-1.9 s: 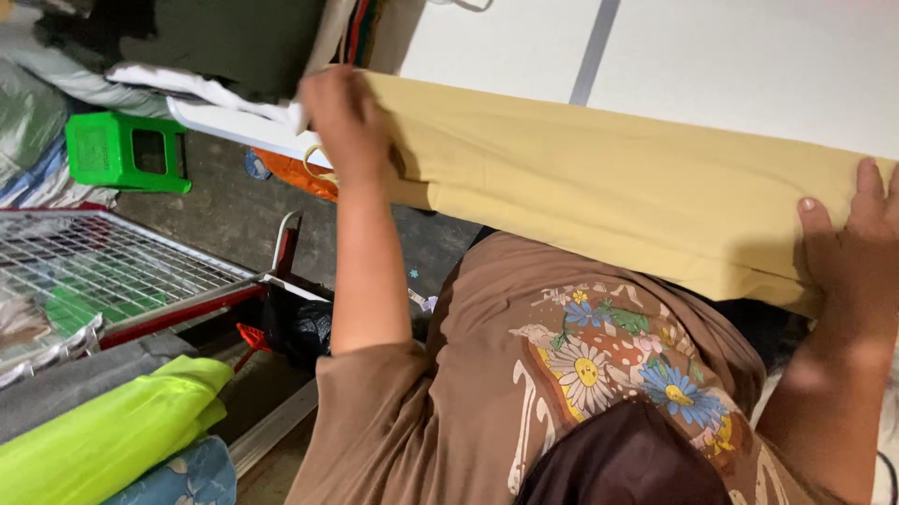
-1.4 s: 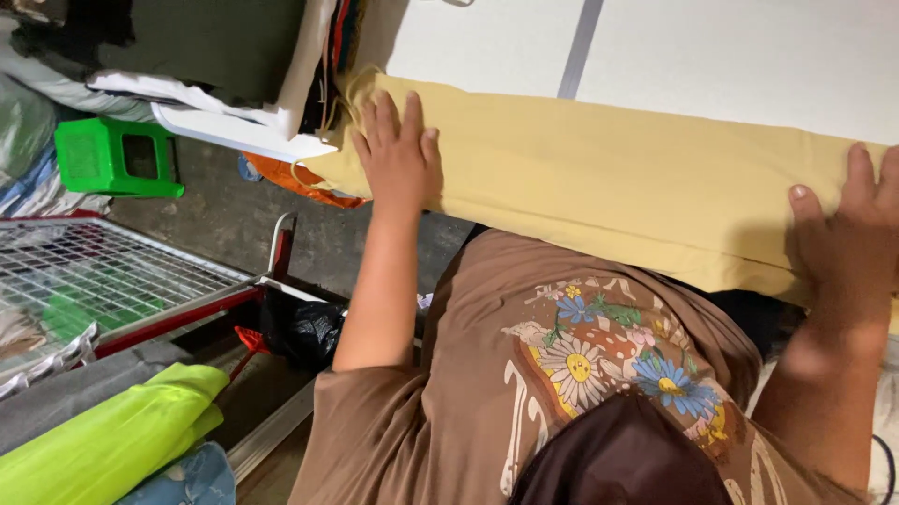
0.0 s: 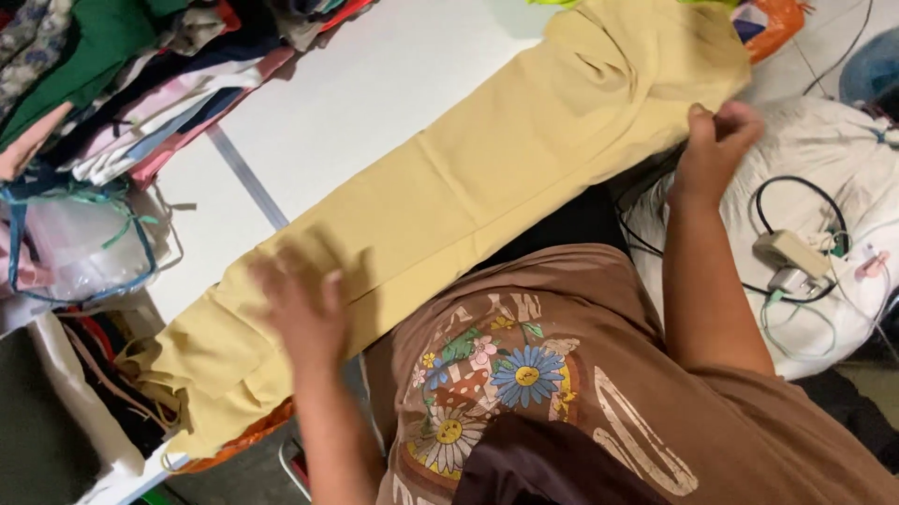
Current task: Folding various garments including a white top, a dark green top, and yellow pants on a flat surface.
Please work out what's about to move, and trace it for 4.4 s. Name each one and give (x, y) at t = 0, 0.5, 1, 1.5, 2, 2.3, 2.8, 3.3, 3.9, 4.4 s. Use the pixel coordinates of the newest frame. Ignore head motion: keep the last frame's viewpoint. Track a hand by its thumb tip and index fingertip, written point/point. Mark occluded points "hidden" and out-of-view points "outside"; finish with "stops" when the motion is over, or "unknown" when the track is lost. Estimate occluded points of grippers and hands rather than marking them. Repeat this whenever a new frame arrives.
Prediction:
pale yellow garment with strings and a tag: (471, 189) (447, 193) (458, 183) (445, 181) (427, 207) (392, 236) (358, 249) (287, 309) (348, 233) (349, 230)
left hand: (338, 270)/(282, 242) (522, 216)/(507, 162) (526, 222)/(514, 168) (526, 222)/(514, 167) (535, 213)/(521, 157) (411, 136)/(451, 124) (350, 240)/(345, 220) (193, 392)/(170, 369) (260, 320)/(212, 295) (209, 253)/(151, 242)
right hand: (697, 114)/(731, 101) (589, 89)/(641, 17) (706, 79)/(761, 53) (662, 104)/(690, 79) (697, 76)/(694, 50) (487, 181)/(471, 152) (489, 182)/(488, 172) (378, 238)/(400, 220) (471, 129)/(476, 123) (476, 121)/(479, 111)

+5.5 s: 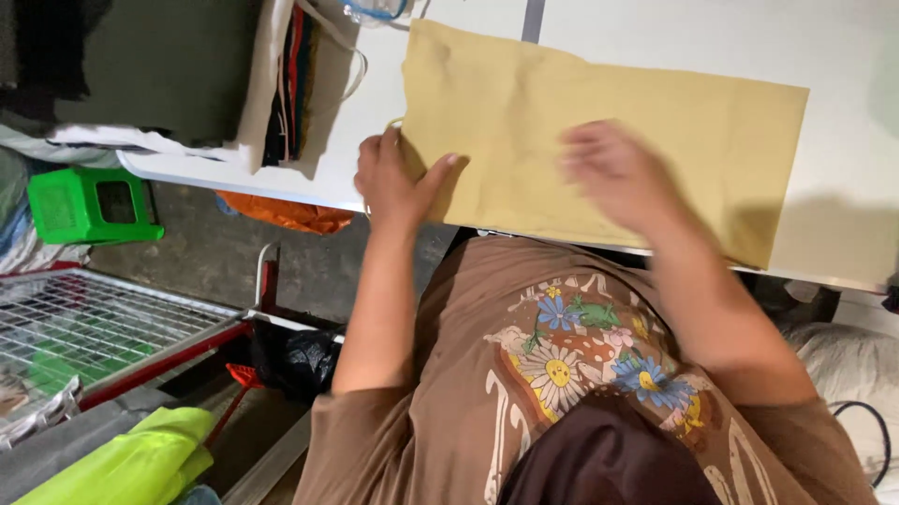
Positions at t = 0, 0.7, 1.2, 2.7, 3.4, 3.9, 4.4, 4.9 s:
pale yellow garment with strings and a tag: (590, 140) (649, 162) (620, 156) (618, 154) (728, 188) (640, 167) (629, 170) (619, 165)
left hand: (452, 161)/(394, 128) (542, 203)/(517, 139) (359, 142)/(341, 123) (535, 171)/(550, 156) (463, 145)/(449, 98) (565, 156)/(554, 106) (634, 188)/(647, 134) (672, 205)/(678, 147)
right hand: (569, 162)/(567, 144) (567, 122)/(537, 121) (538, 159)/(527, 136) (554, 138)/(547, 134) outside (813, 188)/(813, 181) (768, 189)/(797, 157) (838, 197)/(893, 178)

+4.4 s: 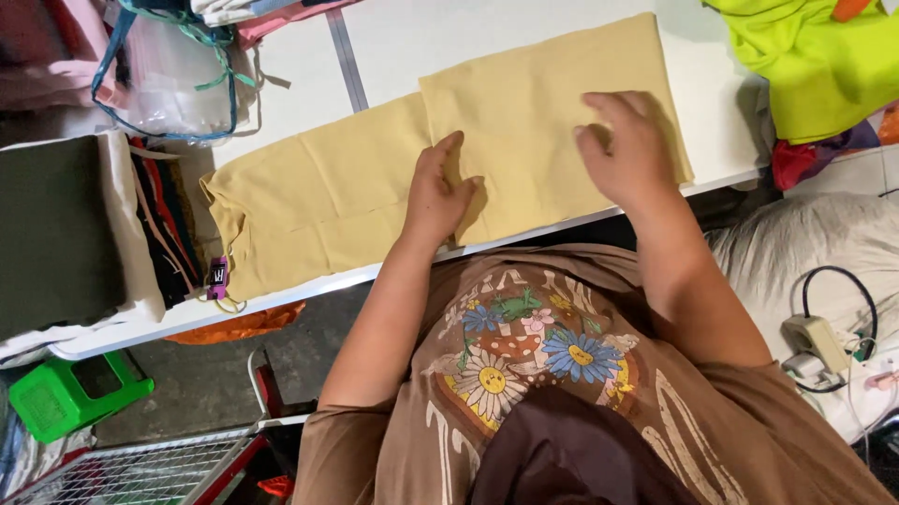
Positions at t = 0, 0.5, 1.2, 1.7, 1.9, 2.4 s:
pale yellow garment with strings and a tag: (464, 168) (465, 163) (502, 161) (439, 167) (423, 168) (415, 170)
left hand: (476, 181)/(459, 133) (512, 183)/(490, 132) (469, 207)/(447, 154) (295, 191)/(322, 174) (329, 191)/(329, 187) (402, 198)/(360, 156)
right hand: (579, 135)/(589, 98) (649, 113)/(686, 75) (749, 92)/(737, 77) (440, 165)/(455, 114) (382, 244)/(369, 187) (451, 184)/(452, 132)

